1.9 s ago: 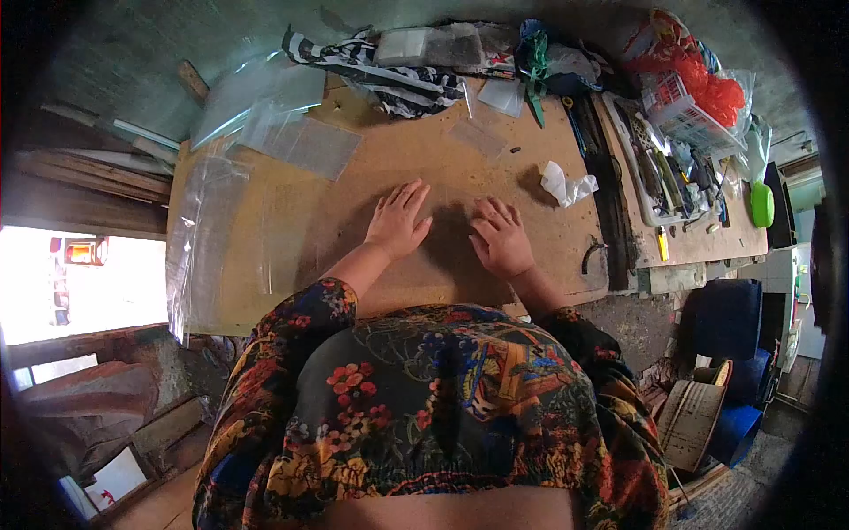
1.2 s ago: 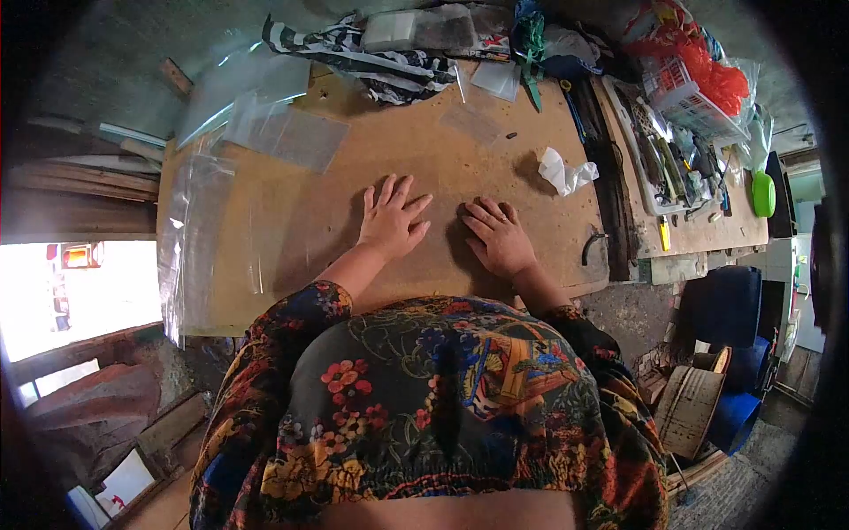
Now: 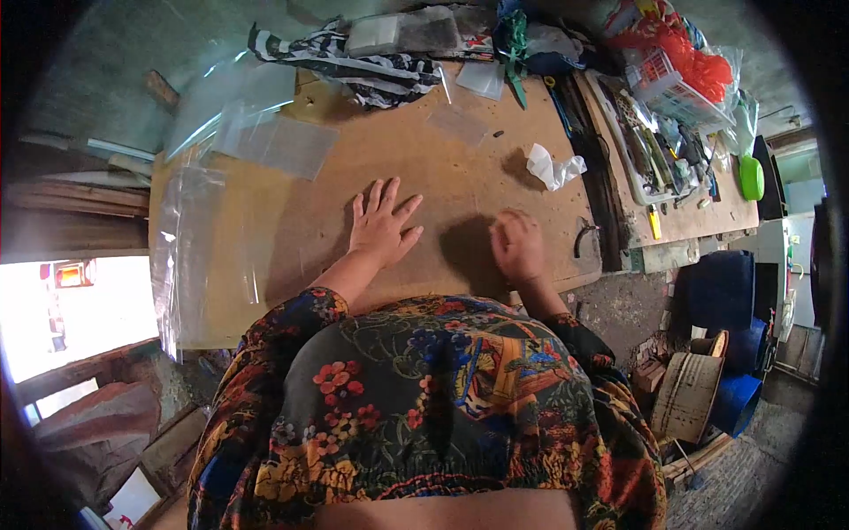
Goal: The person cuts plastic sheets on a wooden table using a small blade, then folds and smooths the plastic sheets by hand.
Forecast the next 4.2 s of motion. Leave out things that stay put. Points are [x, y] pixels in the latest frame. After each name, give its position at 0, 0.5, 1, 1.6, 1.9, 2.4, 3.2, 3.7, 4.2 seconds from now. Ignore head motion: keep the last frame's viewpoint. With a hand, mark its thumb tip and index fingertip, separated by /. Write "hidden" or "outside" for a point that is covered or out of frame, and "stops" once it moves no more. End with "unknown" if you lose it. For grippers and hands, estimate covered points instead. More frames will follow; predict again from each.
thin curved dark stick: [580, 236] [586, 231] [485, 217] [440, 220] [440, 221] [582, 215] [591, 225] stops
right hand: [488, 238]/[489, 222] [578, 238]/[587, 244] [497, 229]/[500, 226] [454, 226]/[461, 225] [451, 228]/[462, 226] [576, 224]/[576, 222] [583, 237]/[586, 231] stops

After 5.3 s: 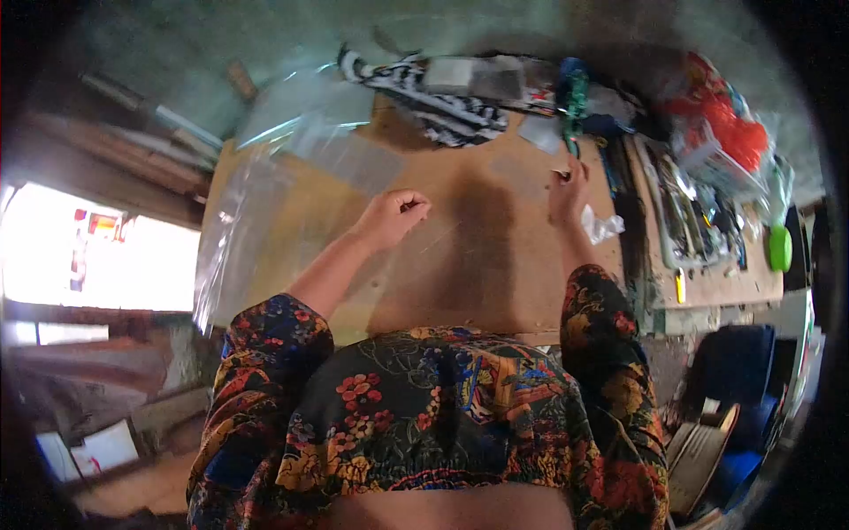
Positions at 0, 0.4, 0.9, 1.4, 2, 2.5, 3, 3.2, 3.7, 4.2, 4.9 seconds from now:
thin curved dark stick: [577, 151] [568, 151] [582, 154] [407, 218] [317, 253] [306, 253] [299, 251] [294, 249] [289, 245] [286, 241] [563, 308]
narrow clear plastic strip: [418, 225] [313, 272] [313, 242] [311, 251] stops
left hand: [426, 207]/[425, 209] [313, 251]/[318, 247] [297, 244]/[302, 230] [302, 250]/[305, 229] stops
right hand: [556, 172]/[569, 153] [550, 171]/[569, 149] [574, 170]/[597, 158] [437, 241]/[435, 230] [352, 268]/[354, 256] [344, 268]/[344, 257] [335, 264]/[335, 253] [328, 261]/[328, 250] [320, 254]/[317, 247] [318, 249]/[316, 242] [565, 314]/[579, 312]

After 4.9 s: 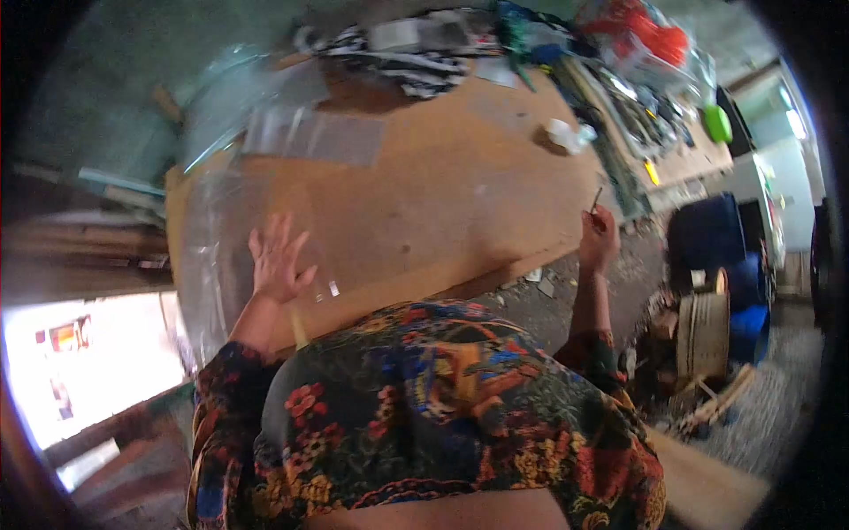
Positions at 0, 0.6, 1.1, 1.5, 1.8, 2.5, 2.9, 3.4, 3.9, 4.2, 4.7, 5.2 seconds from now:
thin curved dark stick: [594, 201] [606, 183] hidden hidden hidden [605, 194] stops
large clear plastic sheet: [418, 219] [415, 228] [366, 223] [188, 264] [183, 275] [215, 263] stops
long creased clear plastic sheet: [314, 136] [314, 136] [314, 136] [314, 136] [314, 136] [326, 135] [324, 151] [439, 154] [433, 188] [438, 197] [417, 121] [467, 180]
left hand: [315, 273]/[311, 238] [380, 259]/[383, 244] [348, 253]/[335, 249] [116, 308]/[112, 298] [159, 332]/[153, 322] [192, 513]/[105, 485] unknown
right hand: [585, 213]/[595, 207] [599, 195]/[605, 193] [411, 207]/[396, 191] [181, 160]/[181, 160] [192, 185]/[191, 185] [373, 166]/[364, 144] [384, 161]/[388, 148] [486, 160]/[477, 143] [427, 196]/[436, 193] [455, 171]/[470, 169] [592, 129]/[596, 137] [468, 147]/[476, 143]

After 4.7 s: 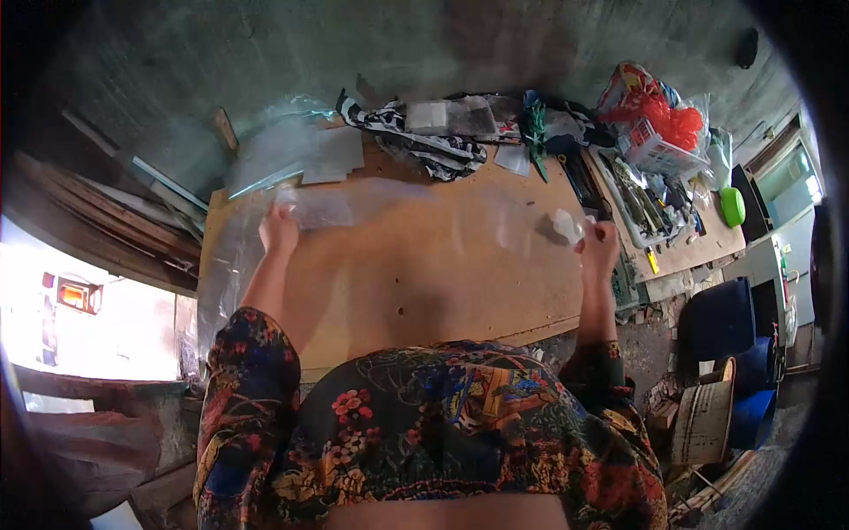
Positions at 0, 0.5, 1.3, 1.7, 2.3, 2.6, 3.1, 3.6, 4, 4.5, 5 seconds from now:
long creased clear plastic sheet: [431, 201] [460, 260] [451, 269] [452, 269] [445, 236] [432, 254] [431, 247] [387, 273] [395, 273] [396, 273] [409, 281]
left hand: [291, 205]/[288, 210] [469, 294]/[464, 269] [397, 257]/[398, 255] [394, 246]/[391, 249] [413, 238]/[416, 244] [371, 215]/[377, 224] [410, 264]/[412, 256] [321, 235]/[319, 225] [384, 286]/[364, 259] unknown
right hand: [584, 221]/[587, 229] [457, 233]/[465, 230] [515, 221]/[525, 219] [530, 211]/[538, 212] [436, 248]/[458, 231] [454, 248]/[475, 221] [462, 252]/[483, 232] [449, 276]/[448, 261] [422, 262]/[416, 251] [427, 238]/[422, 226] [488, 237]/[493, 226]

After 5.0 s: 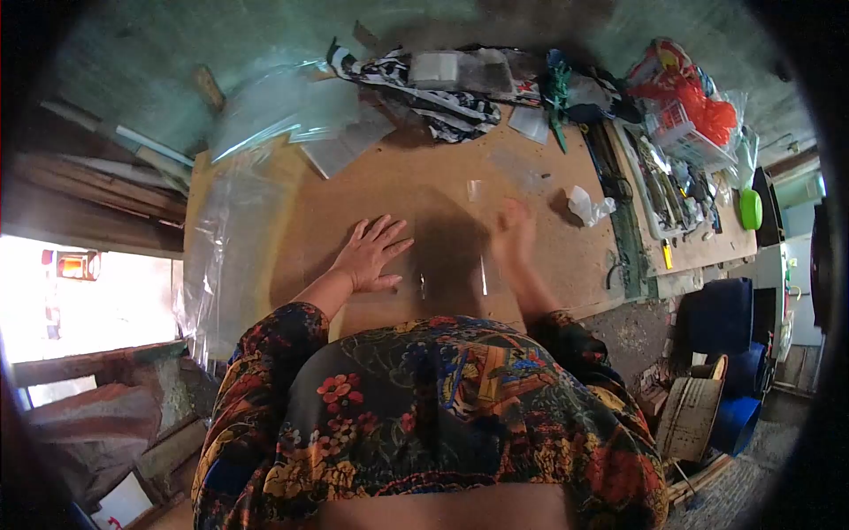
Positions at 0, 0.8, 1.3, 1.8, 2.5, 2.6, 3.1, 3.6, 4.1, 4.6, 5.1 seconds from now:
thin curved dark stick: [610, 273] [610, 273] [610, 273] [610, 273] [610, 273] [610, 273] [610, 273] [610, 273] [616, 266] [619, 267] [508, 230]
small clear plastic rectangle: [515, 167] [506, 169] [499, 225] [493, 244] [499, 249] stops
left hand: [395, 278]/[409, 238] [397, 271]/[403, 232] [450, 224]/[459, 210] [471, 245]/[463, 244] [476, 237]/[484, 219] [478, 238]/[484, 219] [477, 240]/[477, 213] unknown
right hand: [495, 212]/[503, 201] [500, 196]/[505, 177] [515, 223]/[517, 215] [508, 231]/[505, 233] [502, 272]/[509, 245] [504, 274]/[511, 246] [509, 263]/[513, 238] [509, 262]/[512, 234] [600, 271]/[612, 270] [614, 275]/[617, 279] [520, 241]/[522, 239]

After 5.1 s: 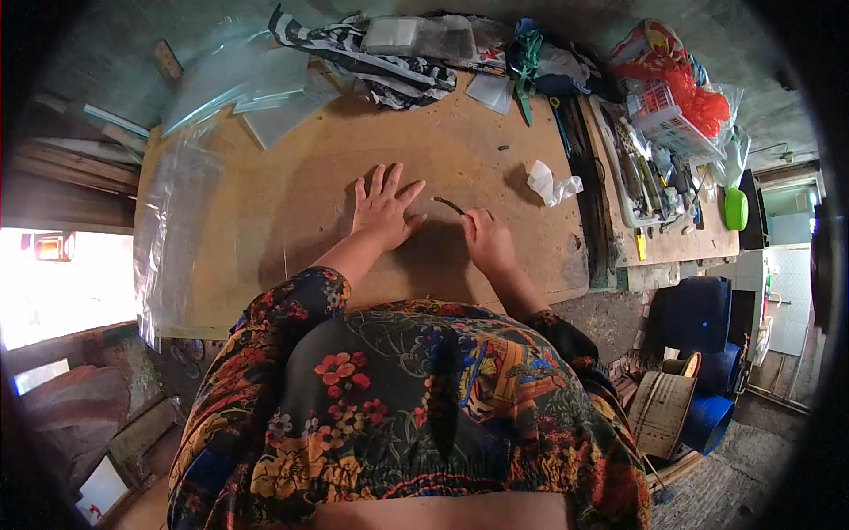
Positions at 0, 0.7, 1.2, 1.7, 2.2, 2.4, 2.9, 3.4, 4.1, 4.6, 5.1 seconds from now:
thin curved dark stick: [452, 205] [447, 207] [448, 206] [532, 228] [535, 230] [533, 228] [537, 230] [543, 230] [546, 239] stops
left hand: [420, 215]/[418, 180] [419, 215]/[418, 181] [419, 216]/[418, 181] [420, 213]/[419, 178] [385, 252]/[381, 219] [356, 278]/[348, 239] [366, 270]/[363, 229] [255, 262]/[250, 247] [230, 253]/[235, 232] [234, 236]/[236, 211] [236, 238]/[239, 211]
right hand: [465, 218]/[469, 215] [460, 218]/[464, 218] [462, 218]/[466, 217] [531, 246]/[526, 240] [523, 248]/[524, 239] [520, 249]/[523, 239] [523, 247]/[526, 237] [525, 247]/[529, 237] [528, 250]/[533, 241] stops

